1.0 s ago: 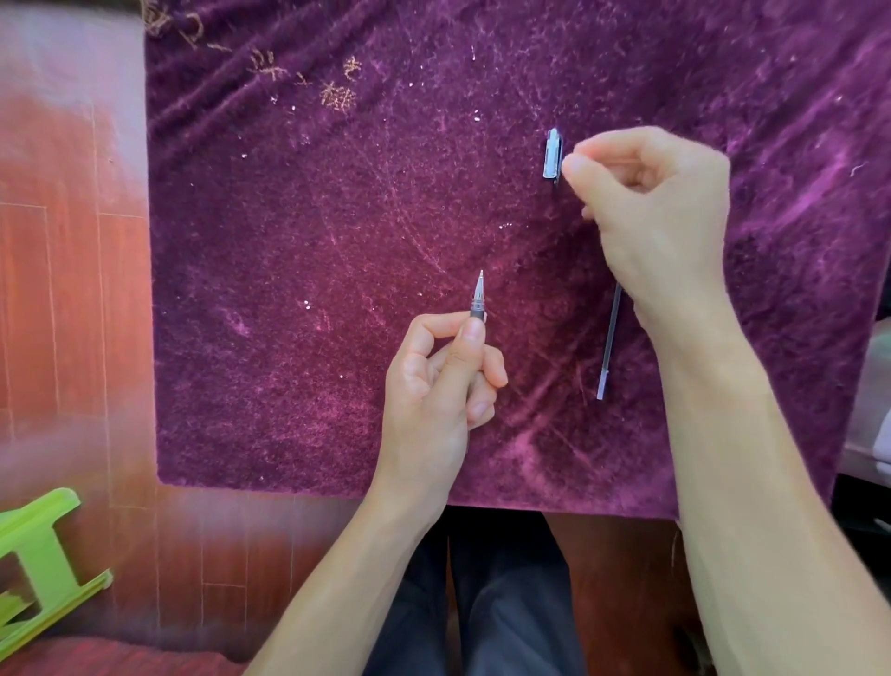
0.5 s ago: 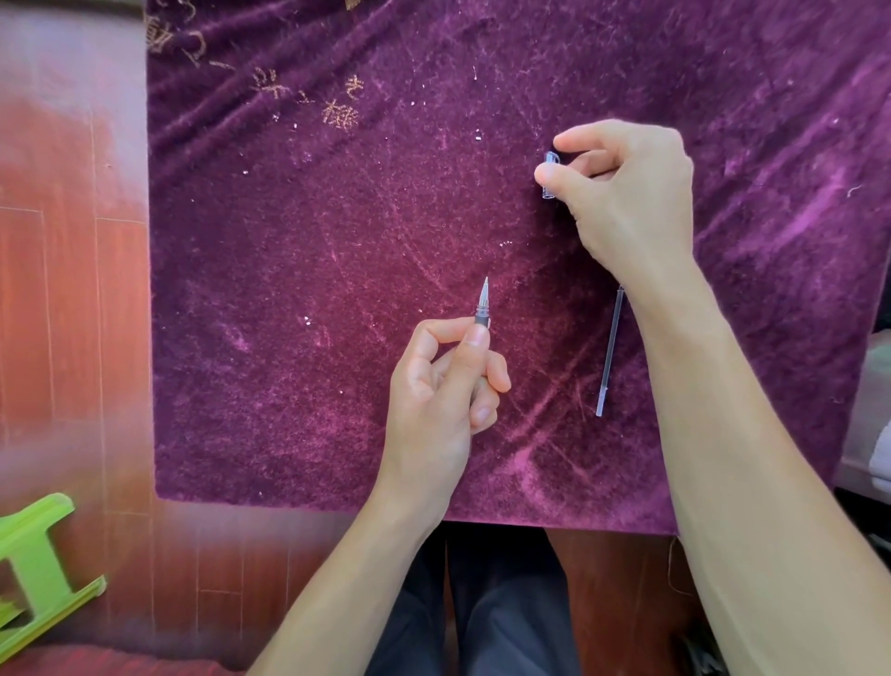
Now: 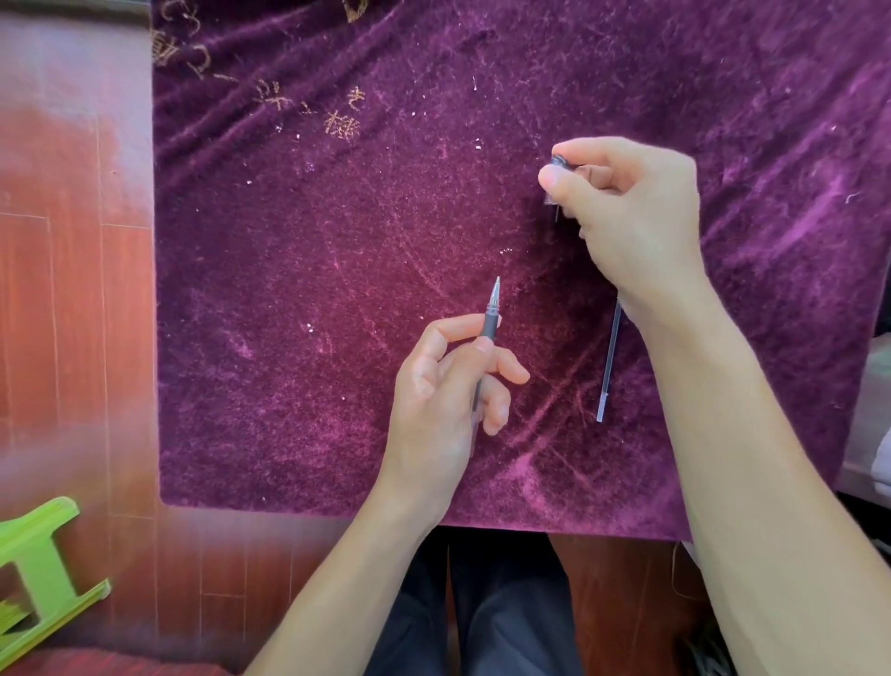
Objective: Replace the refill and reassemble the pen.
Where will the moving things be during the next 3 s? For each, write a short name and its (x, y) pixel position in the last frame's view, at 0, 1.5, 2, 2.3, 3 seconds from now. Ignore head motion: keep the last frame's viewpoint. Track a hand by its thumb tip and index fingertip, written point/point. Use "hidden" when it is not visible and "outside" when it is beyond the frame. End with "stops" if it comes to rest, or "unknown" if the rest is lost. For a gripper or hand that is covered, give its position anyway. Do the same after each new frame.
pen barrel with black grip and silver tip: (486, 348) (493, 402) (495, 405) (484, 404) (504, 373)
clear pen cap with black clip: (557, 184) (518, 328) (517, 343) (505, 345) (510, 321)
left hand: (483, 344)/(496, 333) (488, 396)/(499, 386) (489, 398)/(497, 402) (476, 400)/(486, 407) (509, 372)/(505, 365)
right hand: (554, 176)/(556, 157) (528, 323)/(526, 307) (524, 338)/(525, 325) (515, 340)/(514, 329) (518, 310)/(519, 291)

